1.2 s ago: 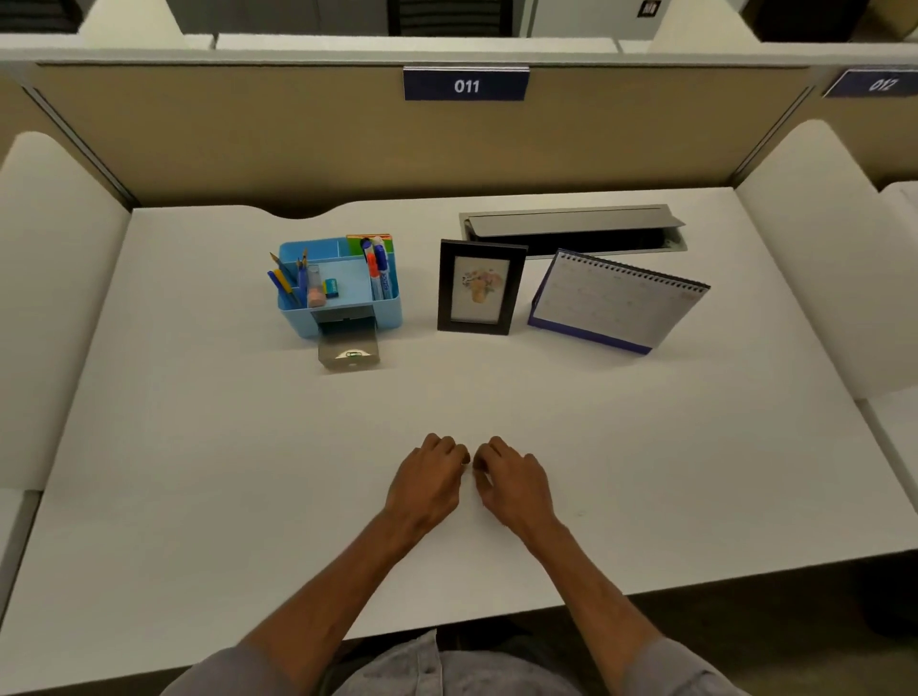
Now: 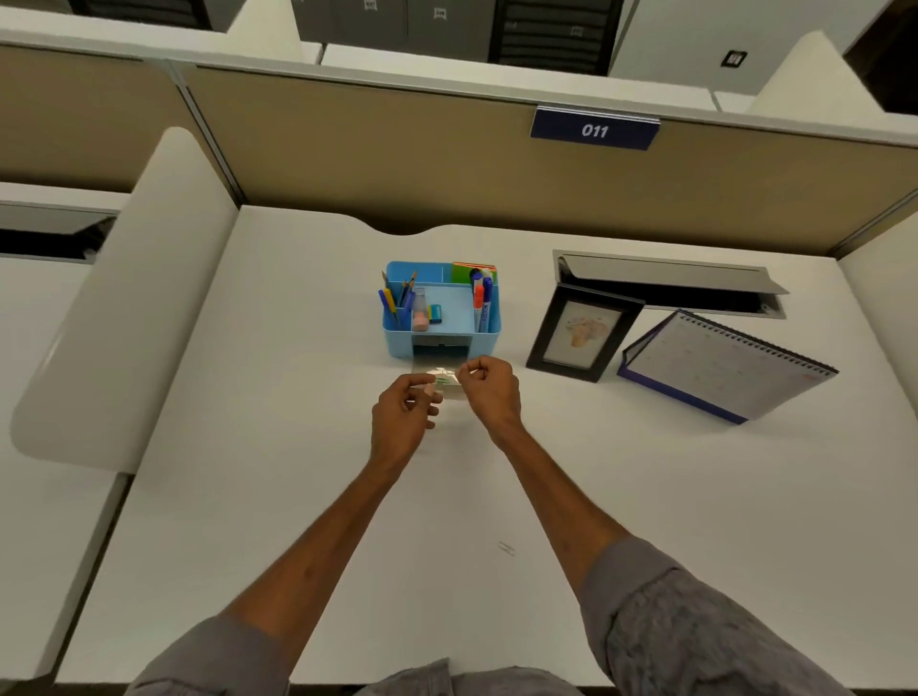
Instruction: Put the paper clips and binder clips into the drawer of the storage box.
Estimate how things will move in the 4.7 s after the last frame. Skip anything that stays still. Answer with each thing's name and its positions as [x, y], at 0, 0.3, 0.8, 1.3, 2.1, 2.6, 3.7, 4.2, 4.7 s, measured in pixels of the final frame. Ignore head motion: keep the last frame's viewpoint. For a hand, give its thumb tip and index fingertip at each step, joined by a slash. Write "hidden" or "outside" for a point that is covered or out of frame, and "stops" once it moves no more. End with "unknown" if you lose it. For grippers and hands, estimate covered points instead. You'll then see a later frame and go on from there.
small paper clip: [455, 373] [433, 380] hidden hidden hidden hidden hidden hidden hidden
small paper clip: [506, 548] [506, 548] [506, 548] [506, 548] [496, 539] [467, 463] hidden hidden hidden
left hand: [425, 386]/[427, 379] [396, 398]/[403, 384] [426, 423]/[439, 417] [469, 487]/[484, 478] [481, 523]/[489, 520] [463, 458]/[467, 468] [453, 439]/[461, 439] [598, 526]/[600, 521] [655, 577]/[652, 570]
right hand: [463, 369]/[463, 367] [443, 362]/[442, 357] [506, 475]/[500, 472] [505, 550]/[511, 544] [505, 539]/[506, 540] [466, 461]/[475, 459] [521, 416]/[525, 415] [675, 561]/[674, 563] [683, 592]/[677, 577]

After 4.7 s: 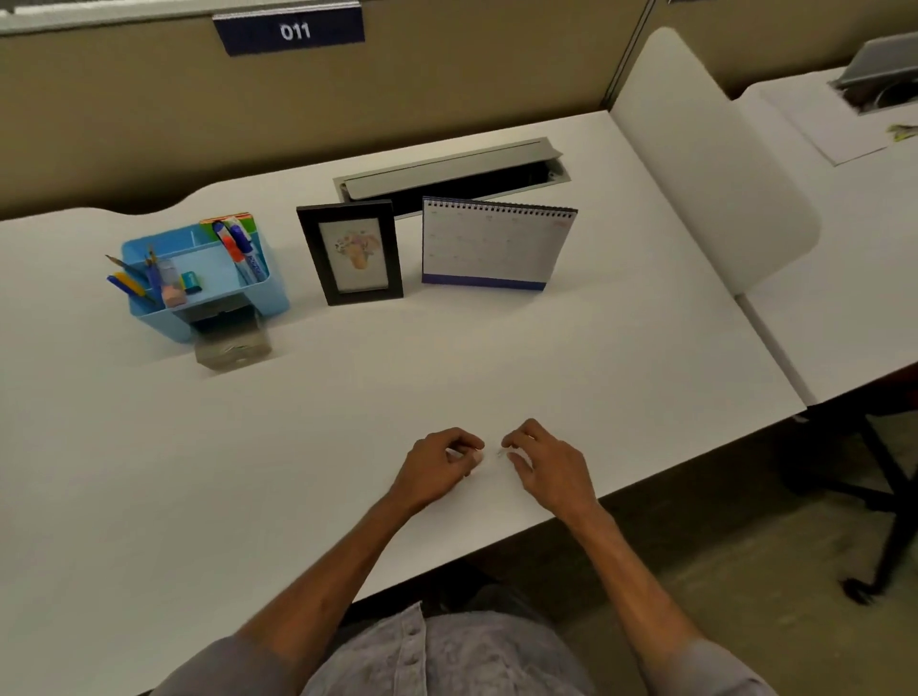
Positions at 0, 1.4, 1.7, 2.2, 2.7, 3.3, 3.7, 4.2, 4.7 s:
translucent gray storage box drawer: [232, 344] [232, 344] [232, 344] [232, 344] [232, 344] [232, 344] [234, 337] [223, 322] [215, 310]
small paper clip: [503, 453] [404, 415] [320, 389] [237, 335] hidden hidden hidden hidden hidden
left hand: [480, 450]/[481, 445] [401, 405]/[403, 414] [305, 379]/[310, 388] [217, 353]/[210, 342] [213, 351]/[202, 331] [189, 350]/[156, 307] stops
right hand: [512, 452]/[507, 443] [404, 413]/[414, 410] [319, 382]/[324, 387] [232, 321]/[237, 316] [236, 336]/[243, 324] [245, 400]/[226, 350] [233, 405]/[233, 357] [224, 391]/[225, 344] [218, 373]/[224, 328]

